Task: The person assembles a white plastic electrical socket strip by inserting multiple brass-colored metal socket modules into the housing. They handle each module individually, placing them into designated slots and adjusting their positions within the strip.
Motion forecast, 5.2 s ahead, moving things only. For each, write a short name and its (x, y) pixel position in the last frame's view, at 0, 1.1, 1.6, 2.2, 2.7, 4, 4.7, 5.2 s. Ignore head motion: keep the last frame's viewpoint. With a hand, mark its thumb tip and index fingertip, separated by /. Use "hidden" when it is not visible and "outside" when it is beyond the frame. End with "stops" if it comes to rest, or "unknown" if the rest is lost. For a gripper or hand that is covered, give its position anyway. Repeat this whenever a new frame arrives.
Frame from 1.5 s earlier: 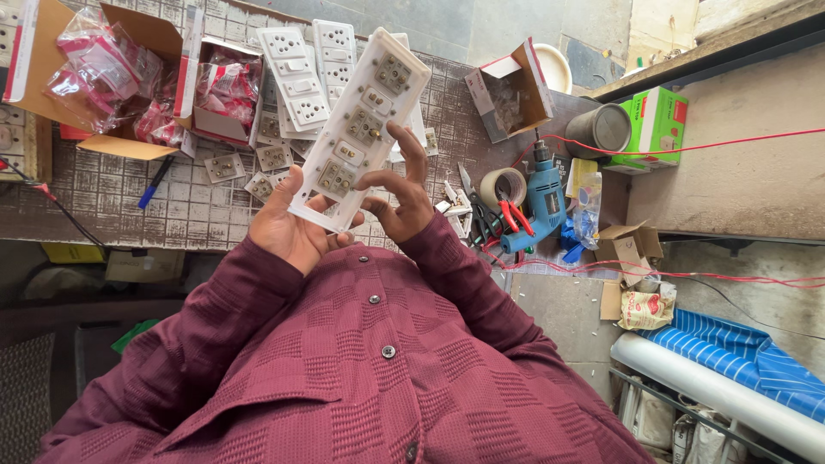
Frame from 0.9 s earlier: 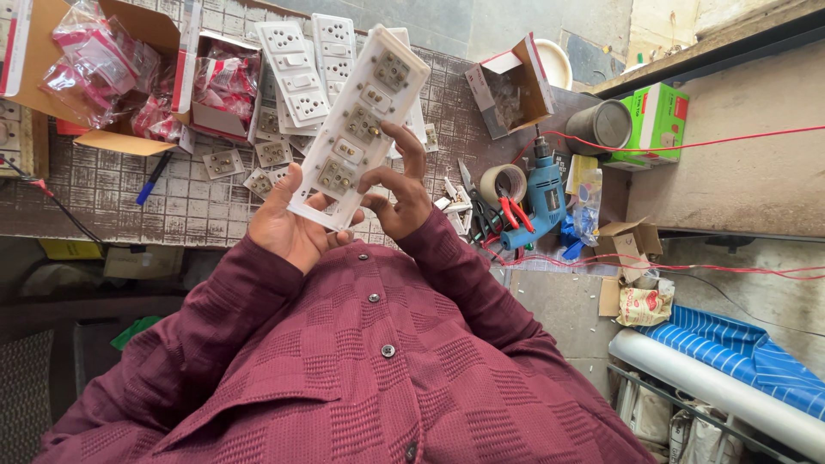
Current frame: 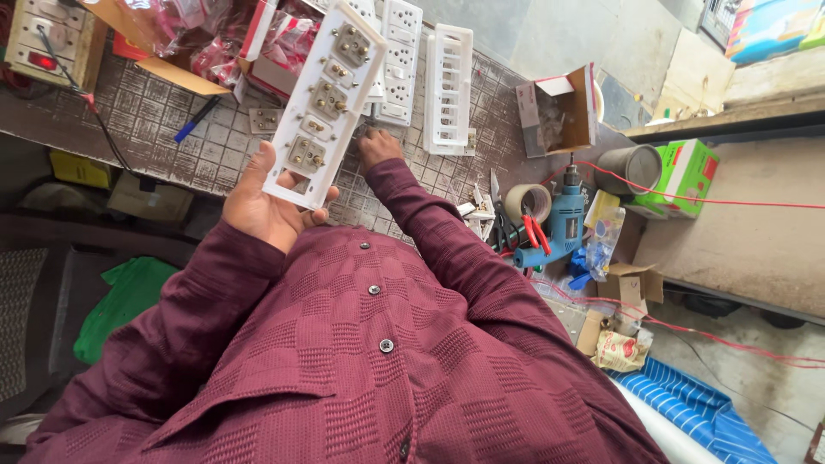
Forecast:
white socket strip with fitted modules: (326, 103) (415, 132) (411, 136) (397, 129) (392, 130) (397, 114) (382, 128) (382, 113)
left hand: (257, 143)/(304, 142) (365, 149)/(368, 152) (362, 147)/(366, 154) (350, 144)/(354, 149) (346, 144)/(351, 151) (339, 138)/(349, 135) (339, 209)/(366, 142) (347, 157)/(362, 121)
right hand: (353, 144)/(352, 137) (390, 160)/(395, 153) (420, 143)/(394, 142) (404, 150)/(368, 153) (399, 133)/(378, 139) (454, 143)/(440, 127) (455, 206)/(451, 186) (456, 187)/(457, 181)

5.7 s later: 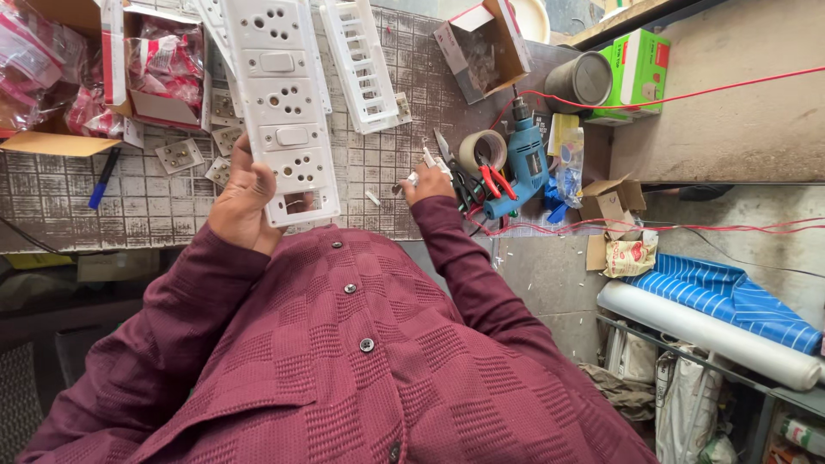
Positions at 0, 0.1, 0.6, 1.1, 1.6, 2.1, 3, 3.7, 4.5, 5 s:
white socket strip with fitted modules: (282, 106) (289, 105) (277, 107) (294, 106) (306, 101) (258, 93) (252, 102) (274, 97) (242, 102) (265, 92)
small white switch module: hidden hidden (374, 179) (369, 173) (317, 198) (288, 191) (290, 199) (305, 197) (294, 190) (313, 189)
left hand: (260, 166)/(267, 122) (267, 166)/(273, 122) (248, 163)/(257, 122) (260, 159)/(276, 125) (272, 154)/(293, 121) (290, 187)/(245, 106) (292, 201)/(243, 124) (308, 196)/(258, 121) (260, 174)/(232, 122) (270, 161)/(253, 112)
right hand: (397, 179)/(414, 167) (391, 179)/(404, 164) (422, 150)/(426, 145) (355, 165)/(364, 155) (328, 203)/(323, 182) (386, 133)/(385, 127) (340, 139)/(340, 139) (327, 187)/(338, 176) (298, 160)/(297, 150) (308, 202)/(302, 193)

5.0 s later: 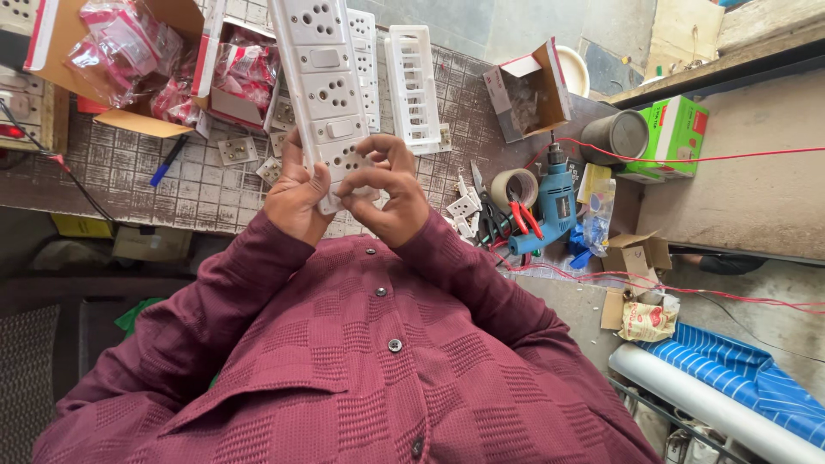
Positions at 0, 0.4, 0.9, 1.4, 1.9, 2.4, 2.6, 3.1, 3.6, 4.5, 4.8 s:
white socket strip with fitted modules: (327, 101) (334, 111) (344, 111) (371, 109) (358, 114) (341, 91) (330, 79) (287, 146) (287, 185) (262, 171) (263, 180)
small white switch module: (353, 193) (348, 194) (352, 193) (353, 187) (345, 183) (361, 167) (361, 167) (365, 205) (360, 183) (316, 110) (314, 120)
left hand: (320, 162)/(312, 117) (318, 163)/(320, 127) (341, 195)/(335, 123) (346, 184)/(353, 135) (331, 180)/(344, 136) (340, 172)/(337, 135) (342, 175)/(332, 133) (310, 219)/(372, 175) (325, 228)/(357, 174) (267, 123)/(314, 113) (260, 121)/(304, 112)
right hand: (346, 205)/(342, 195) (343, 202)/(362, 175) (366, 184)/(383, 153) (382, 149)/(386, 132) (371, 141)/(377, 123) (389, 145)/(378, 131) (395, 158)/(384, 140) (392, 171)/(371, 166) (382, 186)/(376, 159) (368, 162)/(368, 154) (340, 162)/(339, 157)

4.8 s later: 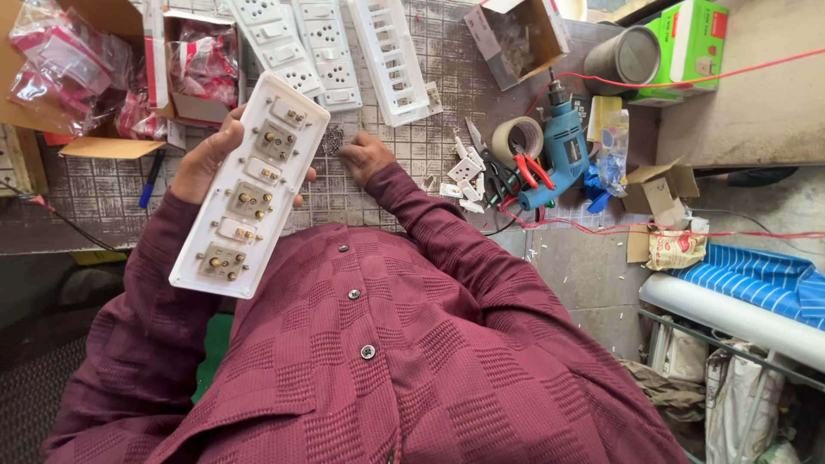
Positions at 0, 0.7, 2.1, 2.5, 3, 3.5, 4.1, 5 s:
white socket strip with fitted modules: (250, 187) (245, 206) (283, 214) (286, 224) (286, 234) (285, 231) (284, 231) (263, 233)
small white switch module: (289, 113) (278, 133) (325, 144) (337, 156) (346, 170) (344, 167) (341, 167) (314, 165)
left hand: (231, 127)/(278, 106) (229, 148)/(262, 124) (281, 160)/(309, 137) (290, 169)/(318, 149) (291, 175)/(330, 166) (287, 175)/(323, 163) (285, 172)/(322, 160) (258, 167)/(314, 179)
right hand: (329, 149)/(327, 144) (348, 152)/(343, 147) (346, 154)/(347, 148) (350, 164)/(356, 158) (372, 201)/(368, 184) (366, 200)/(371, 181) (359, 195)/(371, 179) (350, 133)/(354, 126)

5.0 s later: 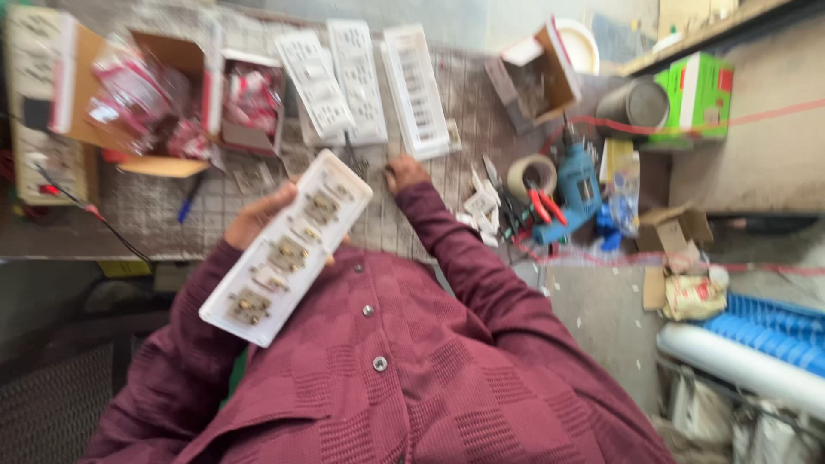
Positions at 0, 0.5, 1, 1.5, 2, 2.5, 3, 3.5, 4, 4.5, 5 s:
white socket strip with fitted modules: (287, 249) (294, 247) (315, 257) (316, 261) (317, 262) (318, 264) (317, 264) (319, 263) (332, 228) (381, 104) (360, 84)
small white switch module: (340, 188) (347, 185) (377, 205) (378, 206) (376, 209) (378, 212) (377, 212) (378, 209) (391, 179) (402, 154) (374, 131)
left hand: (289, 187)/(339, 201) (304, 186)/(340, 188) (340, 196)/(364, 191) (347, 202)/(363, 197) (347, 206)/(365, 198) (348, 207)/(366, 201) (346, 205)/(365, 202) (348, 200)/(364, 198) (361, 240)/(383, 177) (372, 223)/(393, 166) (316, 249)/(310, 210)
right hand: (373, 163)/(377, 156) (375, 161)/(384, 162) (385, 191)/(385, 185) (385, 189)/(382, 183) (405, 187)/(380, 191) (417, 180)/(375, 188) (417, 179)/(374, 192) (393, 184)/(372, 191) (419, 166)/(392, 174) (412, 134)/(405, 123) (381, 122)/(397, 121)

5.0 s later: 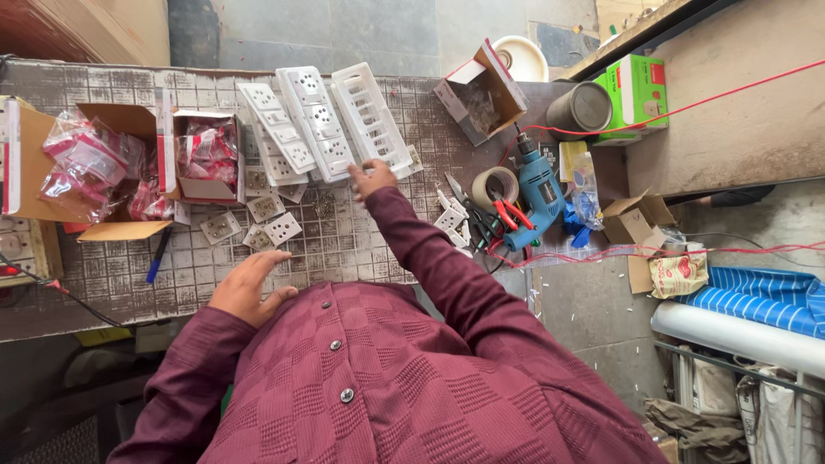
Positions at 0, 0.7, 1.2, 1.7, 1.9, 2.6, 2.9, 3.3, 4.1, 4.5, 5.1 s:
white slotted plastic housing plate: (373, 120) (372, 144) (268, 254) (252, 262) (277, 277) (316, 271) (320, 267) (282, 281) (300, 283) (304, 280) (285, 290)
square white socket module: (284, 228) (287, 230) (314, 220) (337, 211) (372, 206) (362, 231) (362, 215) (308, 222) (335, 222) (332, 220) (312, 229)
left hand: (296, 290)/(285, 252) (300, 230)/(292, 203) (269, 221)/(255, 191) (248, 211)/(267, 197) (294, 226)/(314, 196) (351, 232)/(344, 215) (343, 215)/(336, 217) (286, 224)/(286, 229) (318, 230)/(307, 230) (312, 230)/(306, 227) (293, 235)/(290, 237)
right hand: (344, 156)/(360, 152) (406, 185)/(368, 168) (273, 230)/(285, 192) (330, 196)/(328, 184) (379, 201)/(373, 177) (370, 212)/(382, 207) (376, 211)/(377, 184) (337, 207)/(336, 199) (365, 235)/(357, 231) (362, 219)/(365, 207) (332, 208)/(336, 203)

